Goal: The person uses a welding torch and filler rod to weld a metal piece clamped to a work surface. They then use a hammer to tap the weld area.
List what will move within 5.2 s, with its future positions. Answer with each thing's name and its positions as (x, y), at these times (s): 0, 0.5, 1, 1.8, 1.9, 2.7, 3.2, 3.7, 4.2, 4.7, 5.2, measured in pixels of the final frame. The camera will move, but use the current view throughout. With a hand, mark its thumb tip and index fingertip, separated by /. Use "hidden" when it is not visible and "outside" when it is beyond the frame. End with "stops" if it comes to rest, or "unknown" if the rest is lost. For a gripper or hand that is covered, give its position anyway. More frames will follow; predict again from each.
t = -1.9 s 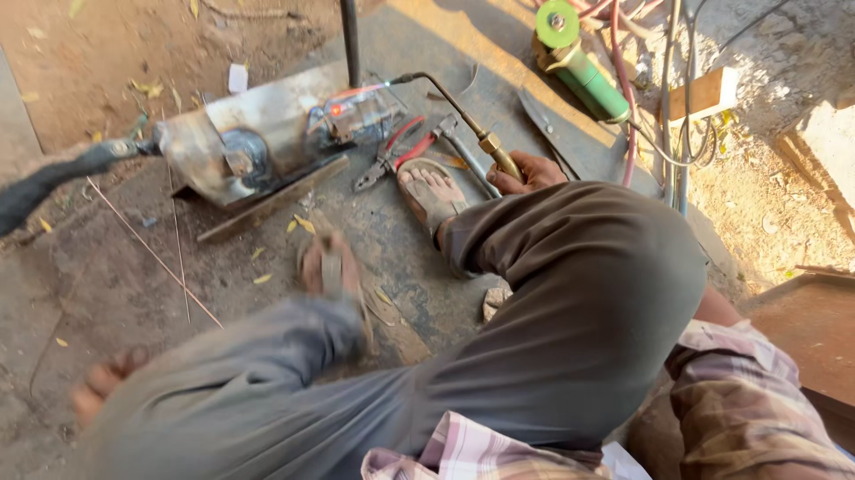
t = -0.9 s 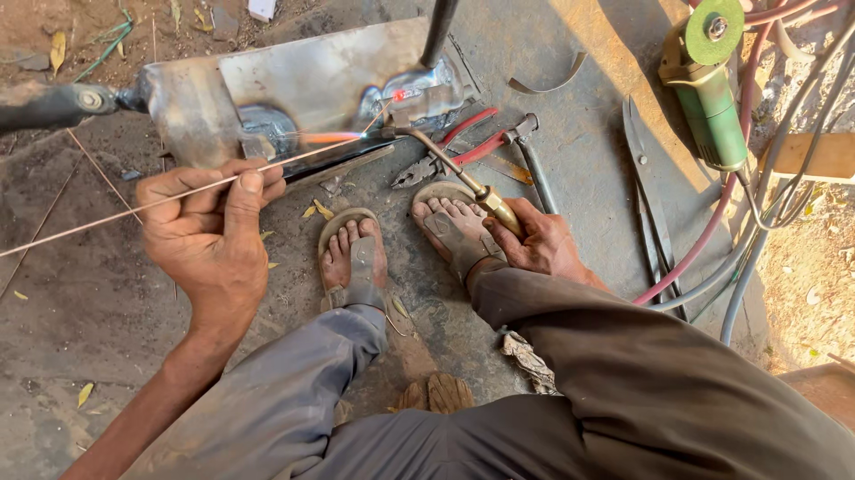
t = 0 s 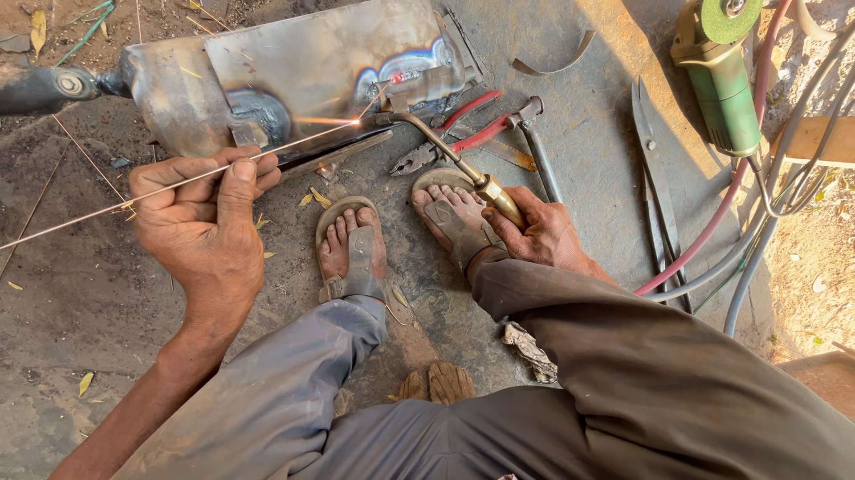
brass gas welding torch: (486, 187) (485, 189) (500, 172) (494, 175) stops
long thin filler rod: (179, 184) (175, 188) (189, 183) (209, 207) (212, 204) (218, 200) (237, 194) (223, 199) stops
left hand: (242, 162)/(207, 166) (241, 170)/(204, 167) (243, 166)/(201, 164) (273, 182)/(255, 175) (267, 181)/(250, 173) (264, 181)/(246, 177) (266, 181)/(248, 179) (268, 177)/(250, 176) (270, 174)/(251, 173) stops
right hand: (488, 215)/(492, 198) (486, 216)/(490, 200) (496, 203)/(502, 199) (491, 206)/(503, 203) (491, 205)/(503, 204) (489, 210)/(503, 212) (490, 204)/(505, 209) stops

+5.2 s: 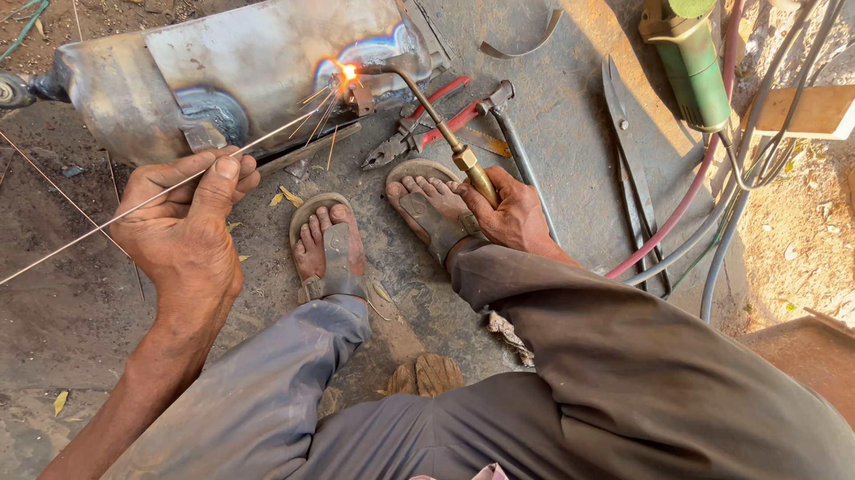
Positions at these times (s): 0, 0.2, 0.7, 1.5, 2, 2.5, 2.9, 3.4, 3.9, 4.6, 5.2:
long thin filler rod: (164, 192) (165, 191) (168, 188) (172, 190) (174, 190) (180, 190) (179, 190) (181, 190) (183, 192) (179, 199) (176, 199)
left hand: (225, 161)/(204, 160) (224, 161)/(204, 160) (225, 161)/(206, 156) (229, 161)/(209, 159) (228, 163)/(211, 160) (230, 163)/(211, 161) stops

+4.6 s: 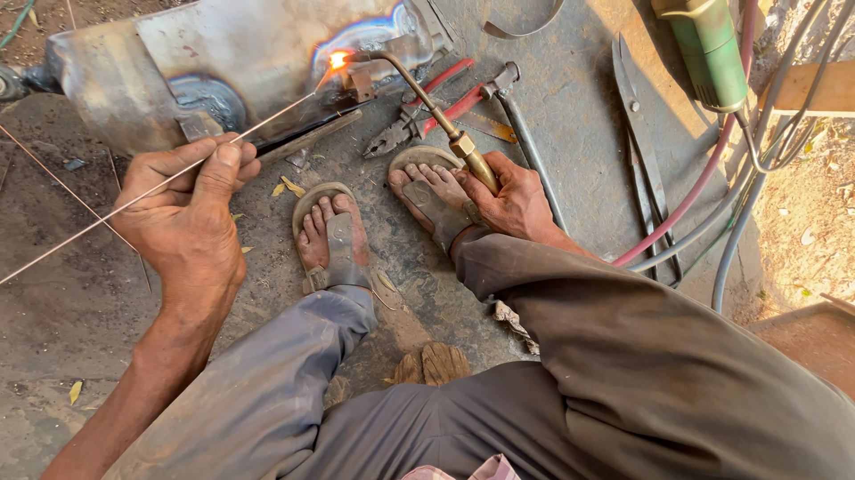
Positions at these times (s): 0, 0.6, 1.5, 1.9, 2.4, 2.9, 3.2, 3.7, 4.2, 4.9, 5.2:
long thin filler rod: (164, 183) (161, 182) (156, 187) (139, 198) (135, 201) (136, 204) stops
left hand: (226, 145)/(208, 146) (226, 145)/(203, 145) (230, 143)/(209, 141) (230, 143)/(211, 141) (235, 142)/(218, 140) (239, 141)/(224, 137) (242, 141)/(228, 137) stops

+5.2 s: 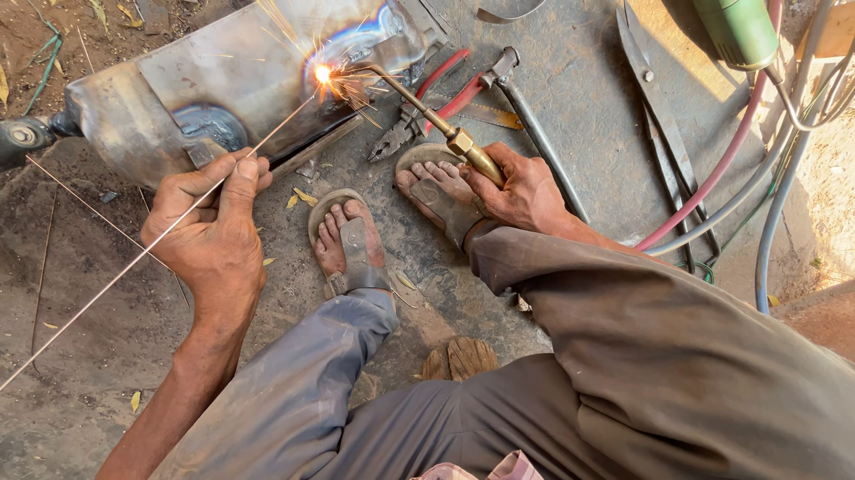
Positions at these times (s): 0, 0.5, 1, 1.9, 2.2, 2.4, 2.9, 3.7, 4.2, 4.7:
brass gas welding torch: (460, 141) (458, 141) (455, 142) (457, 143) (458, 145) (478, 133) (510, 125) (365, 204) (374, 205) (379, 209)
long thin filler rod: (162, 236) (159, 237) (157, 234) (152, 233) (148, 241) (147, 231) (163, 212) (312, 320) (311, 329) (324, 331)
metal-handled hammer: (528, 116) (528, 116) (528, 116) (528, 116) (528, 116) (528, 116) (528, 116) (523, 127) (465, 88) (444, 76)
left hand: (245, 161)/(230, 164) (245, 161)/(232, 163) (247, 160)/(232, 163) (244, 164)/(225, 165) (240, 164)/(221, 166) (234, 165)/(213, 167) (294, 158)/(291, 156) (361, 194)/(367, 190) (367, 202)/(370, 198) (371, 189)/(373, 187)
right hand: (466, 173)/(476, 164) (467, 175)/(477, 166) (463, 176)/(475, 166) (465, 176)/(477, 167) (464, 176)/(474, 163) (478, 163)/(484, 147) (513, 175)/(515, 135) (515, 141)/(534, 119) (471, 122)/(472, 74) (465, 106)/(447, 68)

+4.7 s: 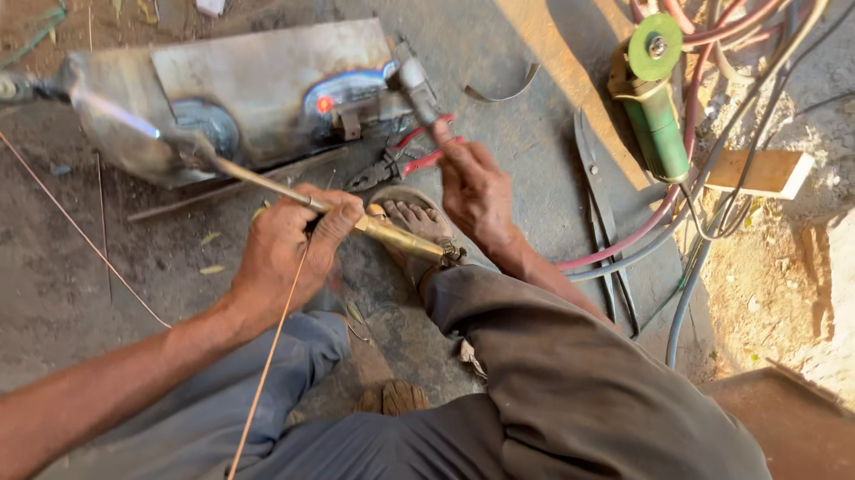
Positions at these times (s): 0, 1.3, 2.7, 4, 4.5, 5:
brass gas welding torch: (358, 221) (474, 163) (466, 176) (463, 179) stops
long thin filler rod: (279, 328) (232, 167) (131, 135) (119, 159) stops
metal-handled hammer: (436, 123) (545, 196) stops
left hand: (356, 200)/(356, 202) (325, 145)/(335, 128) (250, 113)/(239, 100) (260, 137)/(248, 130) (255, 135)/(243, 124) (254, 135)/(241, 119)
right hand: (448, 152)/(440, 116) (458, 209)/(473, 161) (464, 211)/(473, 202) (461, 213)/(469, 208) (459, 213)/(467, 210) (455, 215)/(462, 211)

